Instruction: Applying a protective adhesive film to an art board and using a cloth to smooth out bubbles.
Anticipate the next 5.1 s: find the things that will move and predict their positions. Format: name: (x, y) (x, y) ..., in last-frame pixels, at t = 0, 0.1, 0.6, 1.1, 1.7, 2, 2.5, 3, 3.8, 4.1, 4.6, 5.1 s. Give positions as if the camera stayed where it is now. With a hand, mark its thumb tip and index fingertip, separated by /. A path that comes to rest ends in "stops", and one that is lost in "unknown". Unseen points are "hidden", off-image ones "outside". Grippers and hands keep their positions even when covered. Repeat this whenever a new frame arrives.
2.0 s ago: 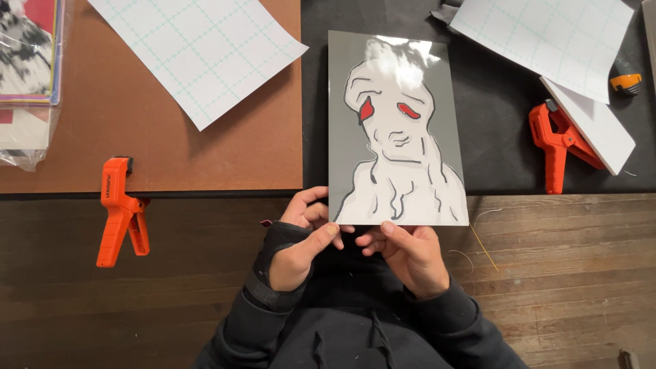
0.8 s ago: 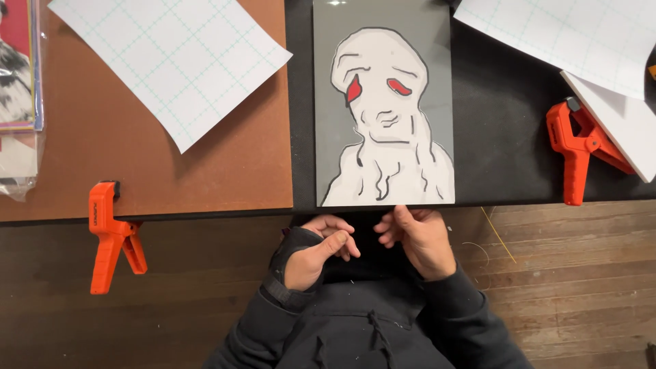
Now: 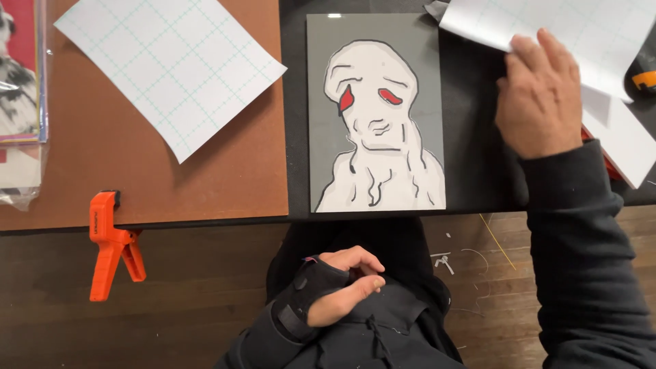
white sheet with green grid: (554, 26) (563, 7) (372, 136) (369, 131) (360, 102) (366, 95) (363, 100) (361, 106) (360, 104) (359, 94) (357, 89) (357, 83)
gray cloth: (436, 11) (436, 11) (436, 11) (436, 11) (436, 11) outside outside (433, 18) (311, 74) (262, 122) outside (218, 71)
left hand: (376, 281)/(377, 272) (377, 286)/(377, 274) (313, 230)/(317, 196) (376, 226)/(382, 220) (375, 186)/(379, 176) (379, 181)/(383, 172) (378, 184)/(384, 175) (379, 186)/(385, 175) (381, 190)/(385, 173) (380, 193)/(383, 175) (383, 187)/(381, 168) (380, 191)/(381, 176)
right hand: (508, 80)/(513, 59) (506, 69)/(509, 41) (412, 215)/(390, 198) (445, 158)/(445, 169) (462, 76)/(458, 82) (464, 1)/outside outside (482, 3)/outside (367, 106)/(361, 68) (342, 148)/(321, 118) (327, 58)/(306, 37) (330, 136)/(297, 117)

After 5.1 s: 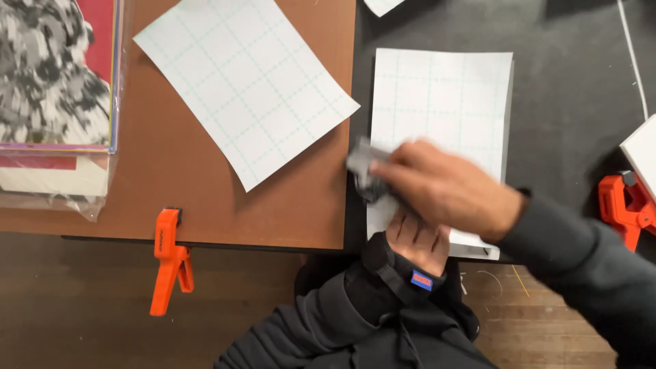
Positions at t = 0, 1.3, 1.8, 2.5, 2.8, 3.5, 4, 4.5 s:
white sheet with green grid: (439, 133) (438, 141) (440, 127) (438, 137) (437, 143) (438, 149) (445, 142) (463, 138)
gray cloth: (374, 174) (417, 19) (381, 157) (402, 169) (457, 29) (448, 63) (589, 93) (476, 186)
left hand: (438, 234)/(441, 219) (443, 225)/(446, 214) (442, 238)/(446, 215) (443, 237)/(445, 215) (441, 222)/(444, 211) (442, 226)/(445, 216) (453, 227)/(456, 216) (461, 232)/(463, 218)
right hand: (403, 181)/(375, 161) (418, 42)/(416, 24) (394, 178)/(379, 153) (416, 176)/(399, 155) (452, 62)/(453, 43) (453, 80)/(452, 63) (581, 61)/(594, 53) (491, 201)/(480, 179)

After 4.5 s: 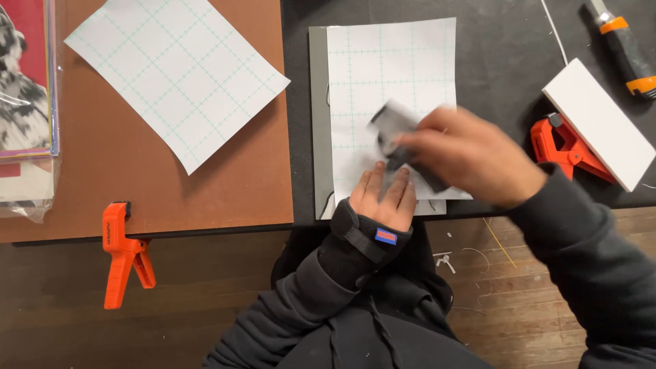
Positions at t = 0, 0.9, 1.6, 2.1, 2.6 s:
gray cloth: (402, 141) (404, 66) outside (382, 28) (381, 140)
right hand: (422, 155)/(406, 135) (419, 90)/(405, 79) (400, 24)/(391, 13) (388, 46)/(381, 34) (400, 145)/(378, 131)

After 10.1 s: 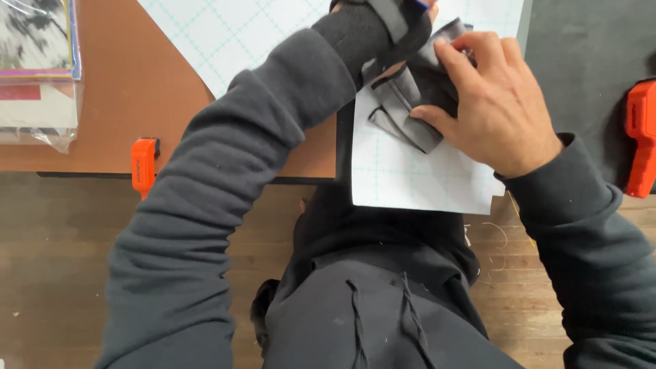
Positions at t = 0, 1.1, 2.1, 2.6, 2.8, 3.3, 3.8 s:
white sheet with green grid: (436, 97) (428, 99) (422, 99) (430, 98) (427, 93) (425, 100) (466, 211)
gray cloth: (422, 94) (410, 102) (472, 61) (354, 262) (505, 185) (594, 62) (594, 62)
left hand: (394, 43)/(415, 12) (402, 42)/(417, 27) (408, 34)/(424, 14) (392, 41)/(417, 21) (412, 91)/(422, 67) (393, 192)/(407, 170) (444, 296)/(458, 279)
right hand: (422, 111)/(441, 43) (407, 101)/(415, 61) (488, 56)/(480, 46) (383, 260)/(362, 254) (548, 187)/(520, 172) (579, 117)/(615, 90) (576, 117)/(579, 105)

